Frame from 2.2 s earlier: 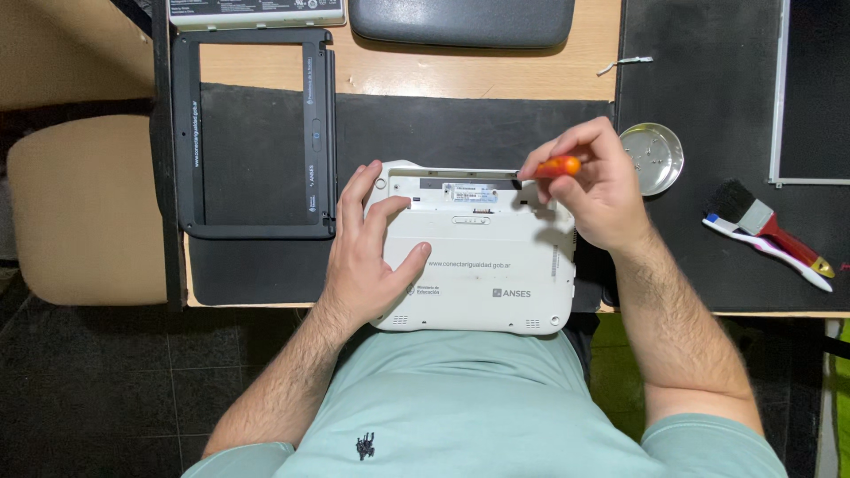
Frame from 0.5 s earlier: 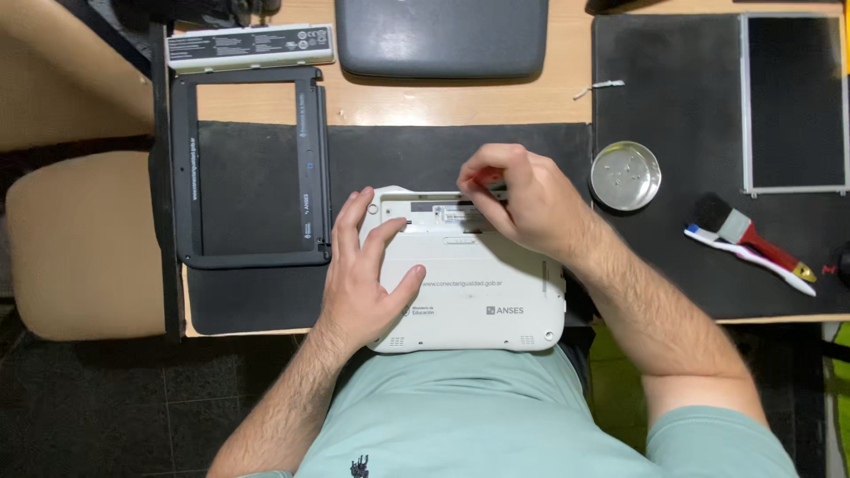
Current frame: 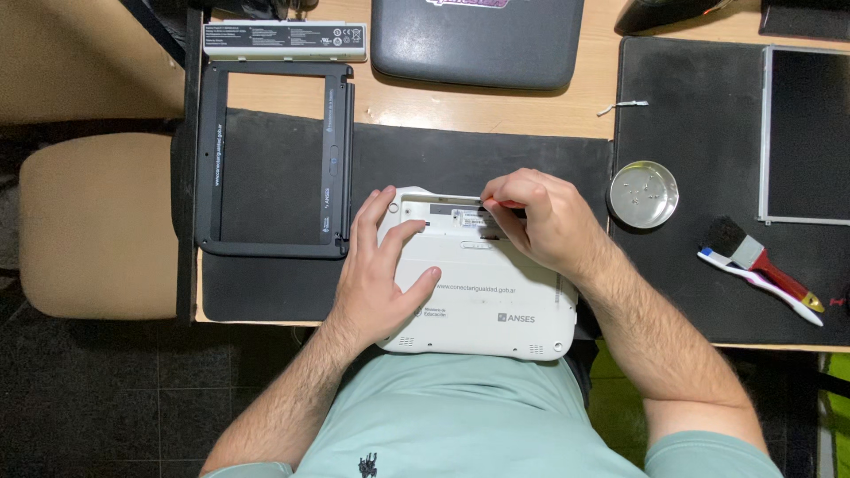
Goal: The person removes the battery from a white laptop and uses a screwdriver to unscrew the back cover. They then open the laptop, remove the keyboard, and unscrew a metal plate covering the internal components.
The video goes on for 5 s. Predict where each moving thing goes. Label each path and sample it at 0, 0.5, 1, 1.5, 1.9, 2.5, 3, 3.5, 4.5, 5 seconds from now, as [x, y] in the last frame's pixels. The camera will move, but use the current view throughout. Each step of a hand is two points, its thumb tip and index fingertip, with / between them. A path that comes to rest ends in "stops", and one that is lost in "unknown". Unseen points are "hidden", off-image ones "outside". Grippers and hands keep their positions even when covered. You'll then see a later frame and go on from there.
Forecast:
orange and red screwdriver: [509, 203] [506, 197] [512, 204] [512, 195] [511, 199] [507, 199] [528, 187] [530, 191] [723, 138] [469, 182]
right hand: [490, 198]/[498, 195] [506, 205]/[502, 169] [507, 213]/[500, 187] [523, 187]/[486, 181] [520, 196]/[497, 176] [515, 201]/[492, 175] [534, 188]/[523, 175] [536, 200]/[529, 180] [685, 158]/[700, 156] [460, 196]/[460, 160]

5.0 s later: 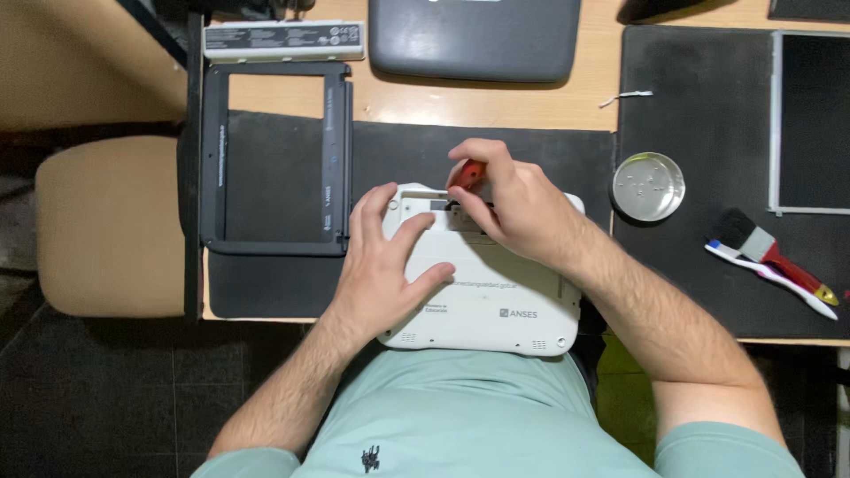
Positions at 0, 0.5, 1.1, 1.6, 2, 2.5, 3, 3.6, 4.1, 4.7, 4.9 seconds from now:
orange and red screwdriver: [467, 177] [456, 195] [454, 199] [452, 204] [459, 199] [462, 201] [462, 204] [469, 192] [544, 169] [736, 168] [682, 183]
left hand: [454, 266]/[428, 219] [462, 263]/[437, 208] [460, 261]/[435, 209] [460, 262]/[435, 212] [461, 261]/[436, 207] [461, 259]/[441, 206] [456, 259]/[438, 209] [457, 259]/[435, 212] [456, 260]/[431, 219] stops
right hand: [459, 191]/[457, 154] [450, 194]/[445, 182] [454, 202]/[427, 191] [455, 203]/[442, 201] [469, 193]/[450, 193] [465, 204]/[457, 167] [459, 204]/[446, 196] [489, 187]/[459, 183] [525, 181]/[553, 155] [710, 158]/[720, 167] [649, 180]/[664, 176]

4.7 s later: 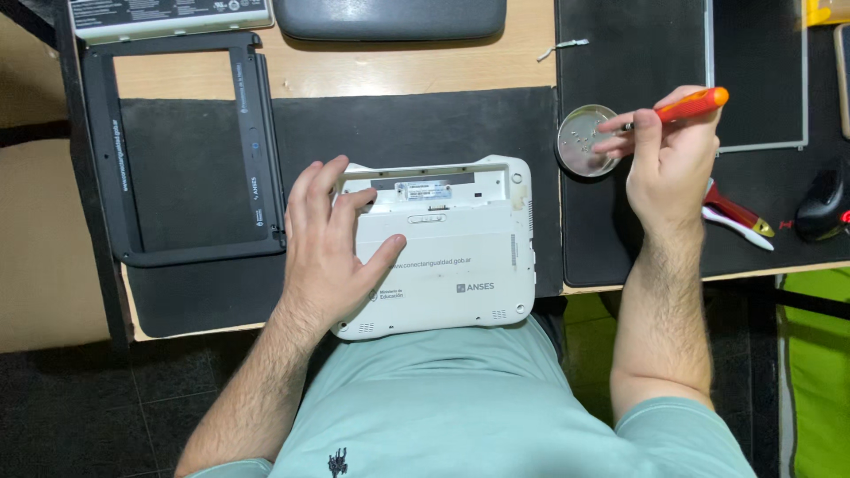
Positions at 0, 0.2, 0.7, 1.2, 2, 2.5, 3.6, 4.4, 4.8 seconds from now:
orange and red screwdriver: [675, 112] [625, 133] [520, 171] [541, 173] [592, 233] [554, 281] stops
white laptop: [430, 248] [430, 248] [427, 246] [428, 245] [427, 215] stops
left hand: [398, 238]/[369, 197] [399, 239]/[369, 197] [377, 235]/[328, 178] [392, 251]/[356, 204] [428, 301]/[402, 213] [414, 270]/[398, 214] stops
right hand: [650, 104]/[659, 112] [592, 133]/[606, 128] [501, 179]/[527, 143] [520, 177]/[556, 144] [583, 235]/[615, 204] [534, 281]/[566, 267] [564, 289]/[550, 263] [564, 285]/[557, 271] [569, 275]/[533, 274]

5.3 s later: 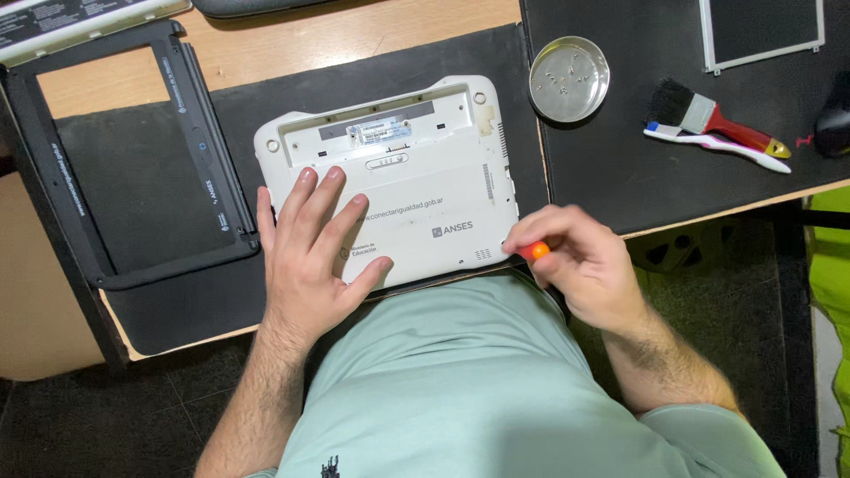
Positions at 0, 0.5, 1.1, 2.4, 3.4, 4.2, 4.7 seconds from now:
orange and red screwdriver: [533, 251] [537, 253] [548, 241] [512, 258] [484, 287] [464, 271] [478, 276]
right hand: [544, 261]/[525, 242] [530, 278]/[546, 239] [539, 253]/[530, 230] [495, 267]/[514, 245] [465, 289]/[470, 275] [486, 296]/[462, 280] [491, 285]/[467, 279]

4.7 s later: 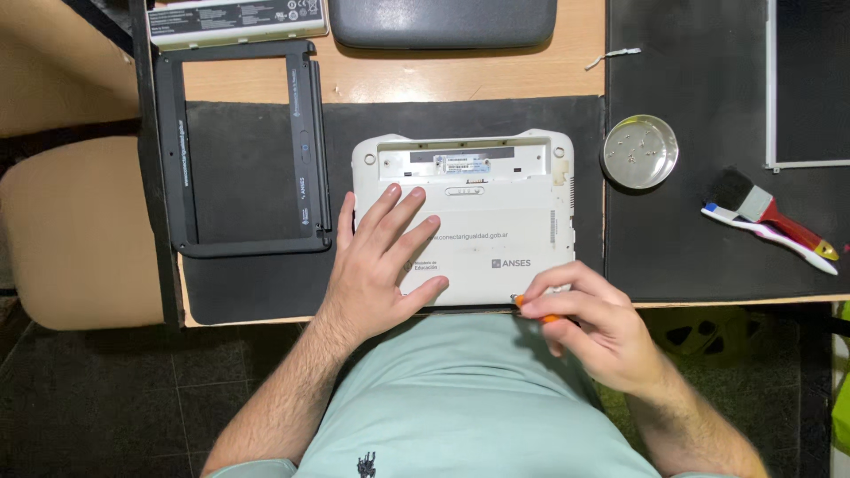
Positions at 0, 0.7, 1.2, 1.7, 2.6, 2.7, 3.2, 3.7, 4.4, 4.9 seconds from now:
orange and red screwdriver: [537, 311] [535, 315] [543, 316] [543, 318] [542, 313] [545, 312] [550, 306] [602, 278] [725, 149] [649, 203]
left hand: [445, 277]/[436, 222] [447, 280]/[437, 223] [447, 280]/[437, 223] [447, 281]/[437, 225] [449, 281]/[438, 226] [450, 282]/[439, 227] [450, 281]/[440, 225] [450, 282]/[439, 225] [445, 279]/[436, 225] [452, 320]/[439, 244]
right hand: [549, 322]/[525, 312] [551, 322]/[522, 317] [545, 328]/[532, 296] [547, 322]/[524, 317] [548, 323]/[539, 305] [567, 306]/[526, 303] [537, 317]/[538, 298] [619, 290]/[609, 263] [689, 131]/[695, 145] [607, 202]/[676, 180]

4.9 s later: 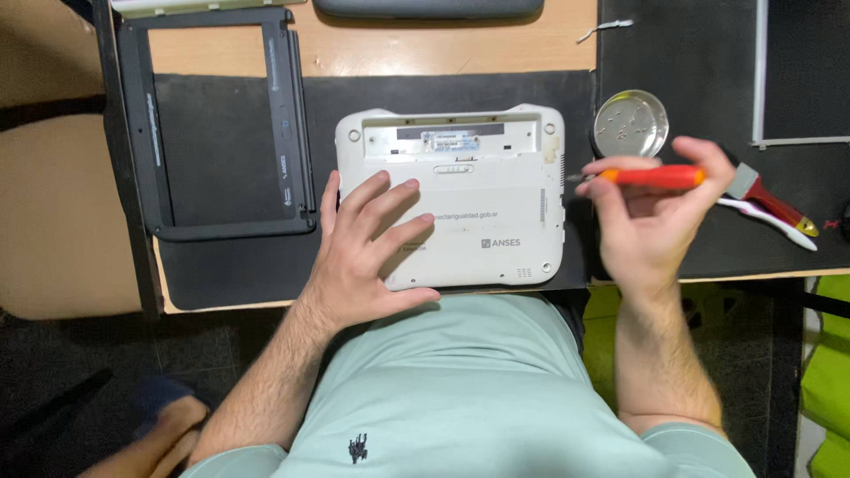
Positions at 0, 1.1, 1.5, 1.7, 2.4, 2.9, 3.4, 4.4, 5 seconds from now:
orange and red screwdriver: [643, 178] [432, 298] [422, 300] [415, 301] [416, 310] [422, 300] stops
left hand: [444, 300]/[429, 222] [431, 278]/[428, 225] [433, 278]/[427, 224] [434, 281]/[428, 224] [434, 279]/[428, 223] [433, 281]/[427, 226] [438, 282]/[426, 225] [435, 281]/[425, 225] [430, 277]/[424, 226]
right hand: [601, 177]/[671, 153] [424, 295]/[423, 290] [413, 297]/[402, 291] [404, 314]/[406, 309] [411, 322]/[410, 311] [423, 301]/[411, 301] [432, 301]/[415, 294] [433, 304]/[414, 289] [420, 311]/[406, 293]

